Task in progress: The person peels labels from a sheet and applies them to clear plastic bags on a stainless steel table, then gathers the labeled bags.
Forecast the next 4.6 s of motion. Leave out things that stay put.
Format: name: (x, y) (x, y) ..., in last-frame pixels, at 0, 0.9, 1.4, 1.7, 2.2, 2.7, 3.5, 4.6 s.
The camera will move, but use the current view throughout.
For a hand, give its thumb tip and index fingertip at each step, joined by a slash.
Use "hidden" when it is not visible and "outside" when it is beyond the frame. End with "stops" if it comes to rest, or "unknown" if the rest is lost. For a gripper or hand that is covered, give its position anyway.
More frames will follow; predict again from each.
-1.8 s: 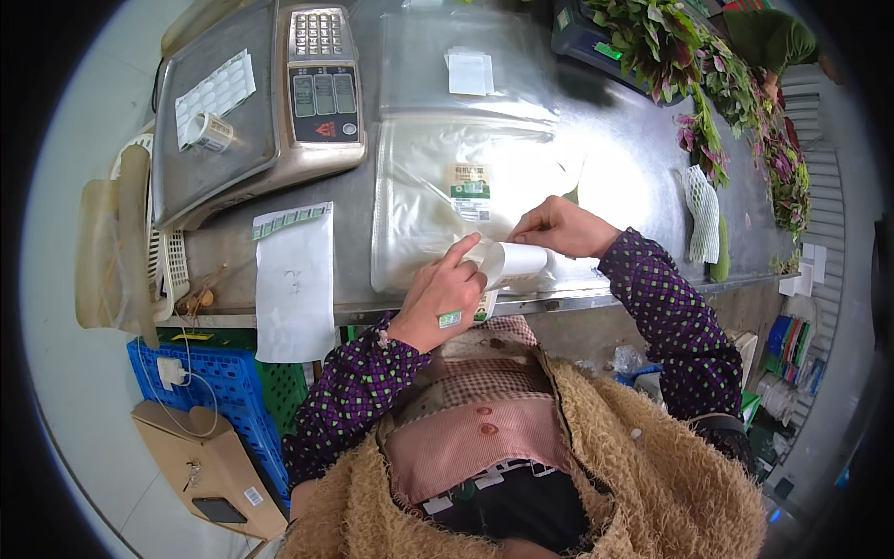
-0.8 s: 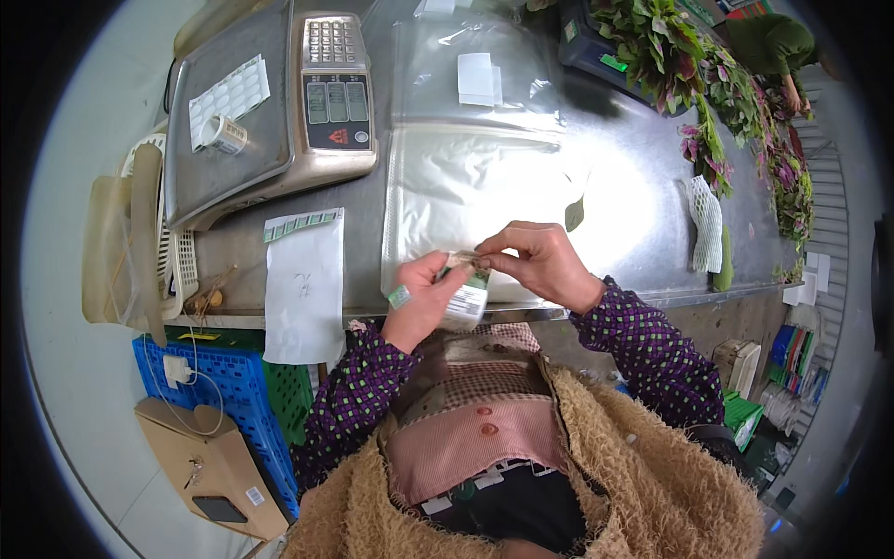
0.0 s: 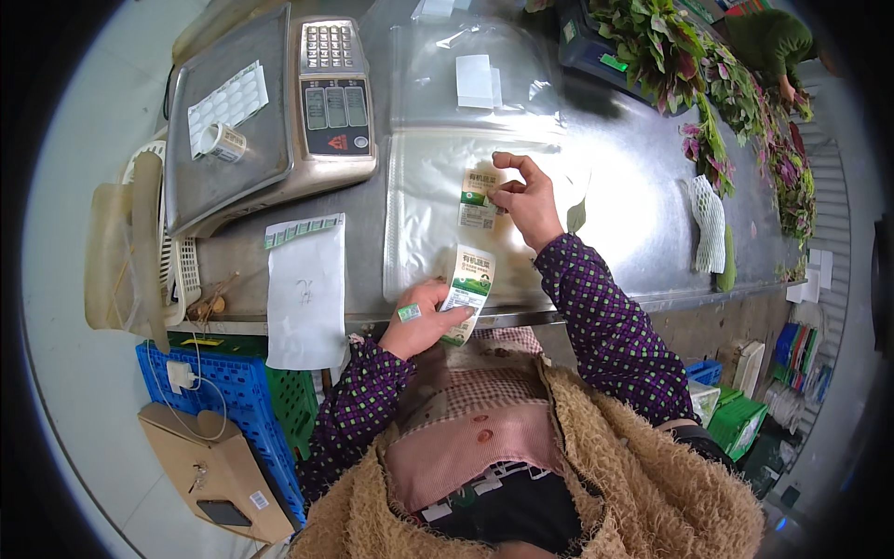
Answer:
strip of green-and-white product labels: (468, 291) (479, 297) (468, 278) (467, 289) (485, 300) (467, 279) (467, 279) (511, 329)
clear plastic bag: (472, 215) (478, 218) (500, 60) (476, 76) stops
green-and-white product label: (479, 198) (483, 206) (490, 70) (478, 81) stops
green-and-white product label: hidden hidden (474, 260) (470, 266) (484, 201) stops
green-and-white product label: hidden hidden hidden hidden hidden (469, 268) (469, 268) (511, 337)
left hand: (465, 312)/(467, 300) (475, 334)/(478, 319) (466, 293)/(469, 284) (470, 282)/(470, 267) (474, 328)/(472, 320) (460, 312)/(460, 298) (461, 311)/(461, 296) (478, 347)/(472, 336)
right hand: (491, 196)/(494, 167) (500, 260)/(498, 238) (549, 76)/(548, 73) (475, 263)/(471, 245) (483, 203)/(486, 170) (495, 202)/(490, 167) (498, 189)/(480, 159) (520, 253)/(521, 247)

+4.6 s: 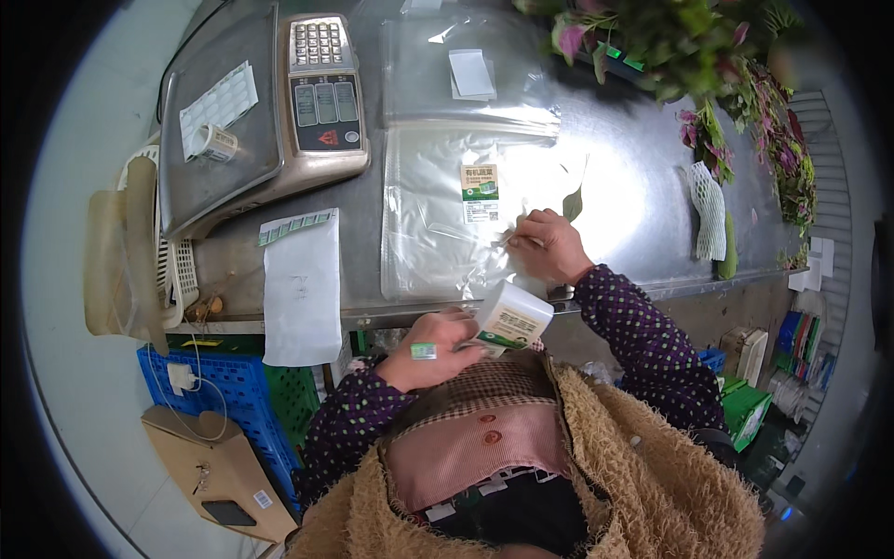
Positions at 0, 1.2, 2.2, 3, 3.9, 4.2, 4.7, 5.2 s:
strip of green-and-white product labels: (510, 320) (466, 312) (477, 276) (479, 277) (489, 271) (535, 290) (482, 269) (474, 297)
clear plastic bag: (471, 212) (467, 69) (467, 69) (467, 69) (467, 69) (467, 69) hidden hidden
clear plastic bag: hidden (470, 207) (470, 207) (471, 206) (473, 209) (471, 210) (464, 68) (464, 68)
green-and-white product label: (481, 193) (471, 75) (471, 75) (471, 75) (471, 75) (471, 75) hidden hidden
green-and-white product label: (510, 328) (474, 199) (483, 194) (477, 199) (478, 203) (476, 202) (464, 70) (464, 70)
green-and-white product label: hidden hidden (484, 259) (483, 268) hidden hidden (483, 254) (475, 240)
left hand: (477, 339)/(470, 328) (467, 314)/(467, 307) (462, 299)/(463, 286) (470, 296)/(467, 287) (474, 295)/(469, 284) (498, 303)/(494, 296) (475, 281)/(473, 275) (473, 300)/(472, 297)
right hand: (518, 243)/(519, 238) (470, 195)/(477, 159) (491, 189)/(490, 183) (491, 235)/(493, 232) (510, 242)/(499, 241) (503, 228)/(505, 237) (521, 162)/(511, 137) (499, 191)/(494, 185)

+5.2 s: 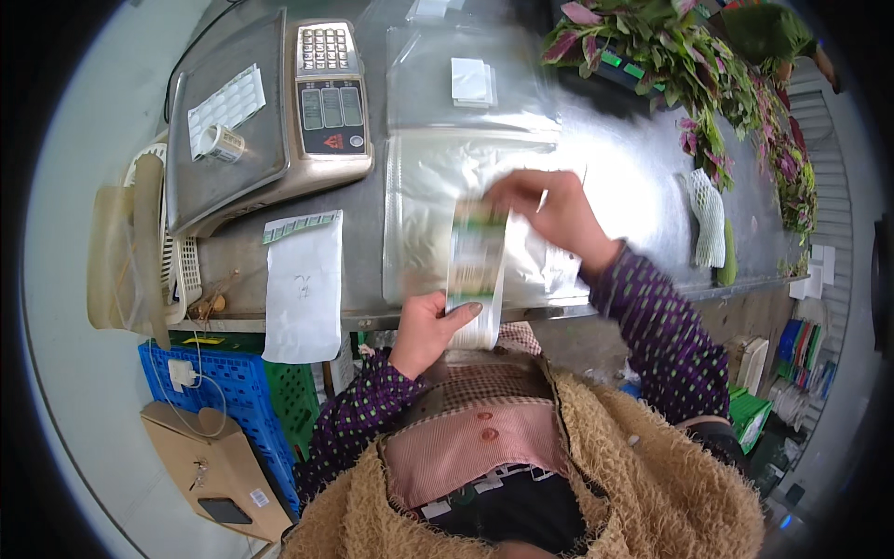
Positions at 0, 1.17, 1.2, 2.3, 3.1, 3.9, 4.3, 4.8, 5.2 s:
strip of green-and-white product labels: (475, 300) (466, 312) (466, 314) (398, 292) (354, 332) (364, 330) (346, 364) (347, 369) (353, 369)
white sheet with small green stickers: (303, 286) (303, 286) (303, 286) (303, 286) (299, 252) (347, 290) (386, 306) (398, 303) (397, 308)
green-and-white product label: (478, 245) (486, 196) (486, 196) (488, 189) (484, 196) stops
left hand: (475, 304)/(473, 301) (464, 302)/(456, 309) (464, 305)/(455, 313) (394, 216)/(395, 210) (334, 286)/(333, 277) (341, 289)/(344, 276) (338, 286)/(334, 283) (345, 292)/(343, 297) (361, 290)/(361, 301)
right hand: (502, 197)/(497, 191) (475, 289)/(476, 272) (477, 291)/(477, 275) (562, 268)/(565, 240) (384, 208)/(400, 210) (421, 265)/(401, 225) (456, 262)/(452, 259) (469, 259)/(463, 258) (465, 275)/(469, 272)

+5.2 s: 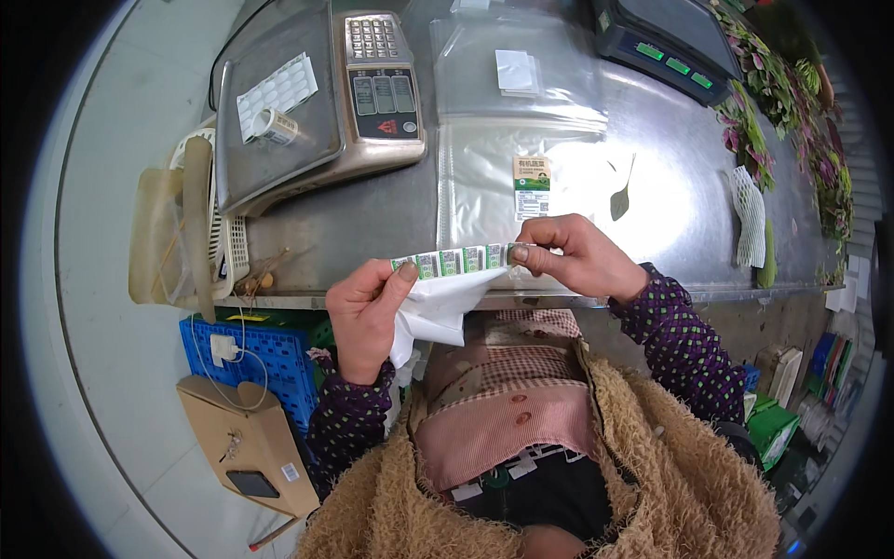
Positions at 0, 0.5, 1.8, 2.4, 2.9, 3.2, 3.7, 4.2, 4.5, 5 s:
strip of green-and-white product labels: (401, 347) (439, 332) hidden hidden hidden hidden hidden hidden hidden hidden
white sheet with small green stickers: (447, 286) (466, 288) (499, 293) (504, 288) (504, 286) (512, 303) (518, 311) stops
clear plastic bag: (521, 198) (521, 198) (523, 201) (551, 59) (518, 70) stops
green-and-white product label: (532, 186) (532, 186) (532, 190) (529, 131) (524, 75) stops
left hand: (411, 270)/(411, 281) (427, 268)/(418, 281) (482, 263)/(470, 274) (486, 262)/(476, 271) (491, 267)/(485, 276) (506, 289)/(503, 291) (512, 295)/(508, 299) (509, 294)/(503, 298) stops
right hand: (512, 258)/(515, 256) (503, 265)/(492, 231) (550, 194)/(572, 178) (610, 88)/(600, 76) (534, 244)/(551, 211) (536, 244)/(542, 232) (534, 254)/(544, 238) (536, 251)/(542, 237) (537, 242)/(543, 231) (537, 237)/(538, 231)

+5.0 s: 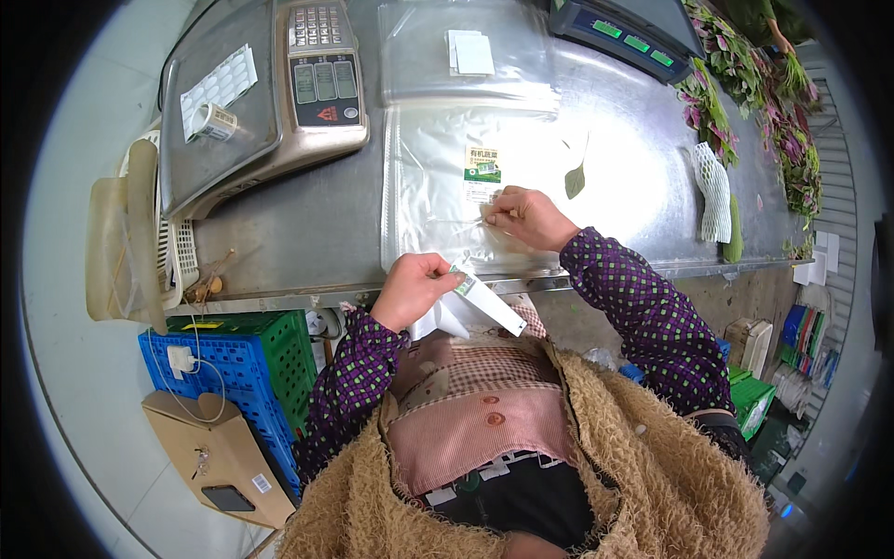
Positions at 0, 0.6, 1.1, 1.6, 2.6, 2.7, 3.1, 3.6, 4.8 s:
strip of green-and-white product labels: hidden (420, 306) (415, 315) hidden hidden hidden hidden hidden (456, 317)
white sheet with small green stickers: (465, 303) (472, 262) (466, 263) (459, 273) (459, 295) (475, 301) (504, 325) (562, 367) hidden
clear plastic bag: (469, 187) (472, 186) (463, 48) stops
left hand: (461, 278)/(454, 282) (455, 230)/(450, 237) (448, 231)/(448, 237) (449, 233)/(448, 238) (445, 279)/(443, 279) (456, 291)/(456, 289) (496, 309)/(489, 307) (575, 325)/(568, 310) (460, 302)/(458, 299)
right hand: (489, 221)/(490, 215) (507, 230)/(514, 216) (525, 113)/(514, 94) (464, 232)/(449, 204) (492, 221)/(485, 219) (488, 241)/(481, 233) (519, 295)/(516, 286) (581, 358)/(592, 342) (479, 283)/(478, 268)

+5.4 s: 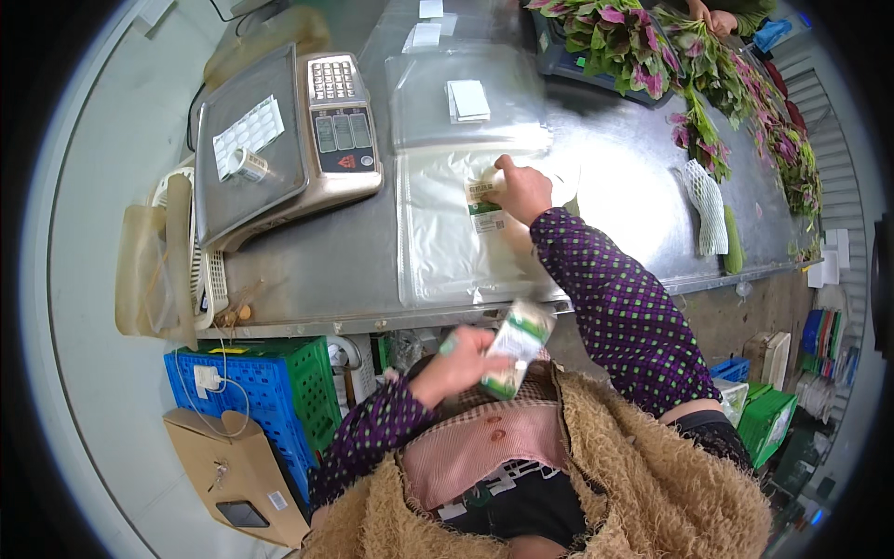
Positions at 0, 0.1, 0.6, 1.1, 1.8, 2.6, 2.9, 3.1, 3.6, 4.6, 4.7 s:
strip of green-and-white product labels: (515, 348) (496, 334) (470, 288) (481, 285) (511, 280) (519, 314) (484, 282) (477, 280) (470, 299) (471, 293) (463, 297)
clear plastic bag: (476, 224) (476, 224) (476, 224) (477, 225) (479, 227) (480, 225) (508, 105) (459, 94) stops
green-and-white product label: (486, 205) (485, 205) (489, 207) (489, 209) (486, 209) (490, 209) (480, 155) (468, 99) stops
green-and-white product label: hidden hidden (476, 267) (488, 267) (514, 274) (523, 315) (486, 267) (481, 263) (477, 248) (487, 206) (487, 206)
left hand: (506, 344)/(506, 338) (487, 338)/(488, 332) (470, 295)/(472, 286) (477, 303)/(483, 288) (494, 305)/(501, 287) (498, 349)/(512, 336) (476, 298)/(485, 281) (474, 291)/(480, 275) (474, 303)/(474, 302) (468, 302)/(471, 292) (468, 304)/(471, 293)
right hand: (490, 191)/(502, 171) (489, 189)/(503, 176) (506, 232)/(522, 205) (502, 237)/(505, 235) (496, 220)/(496, 210) (503, 255)/(502, 246) (540, 119)/(539, 116) (482, 225)/(483, 210) (485, 218)/(482, 209) (509, 203)/(522, 171) (496, 250)/(497, 218)

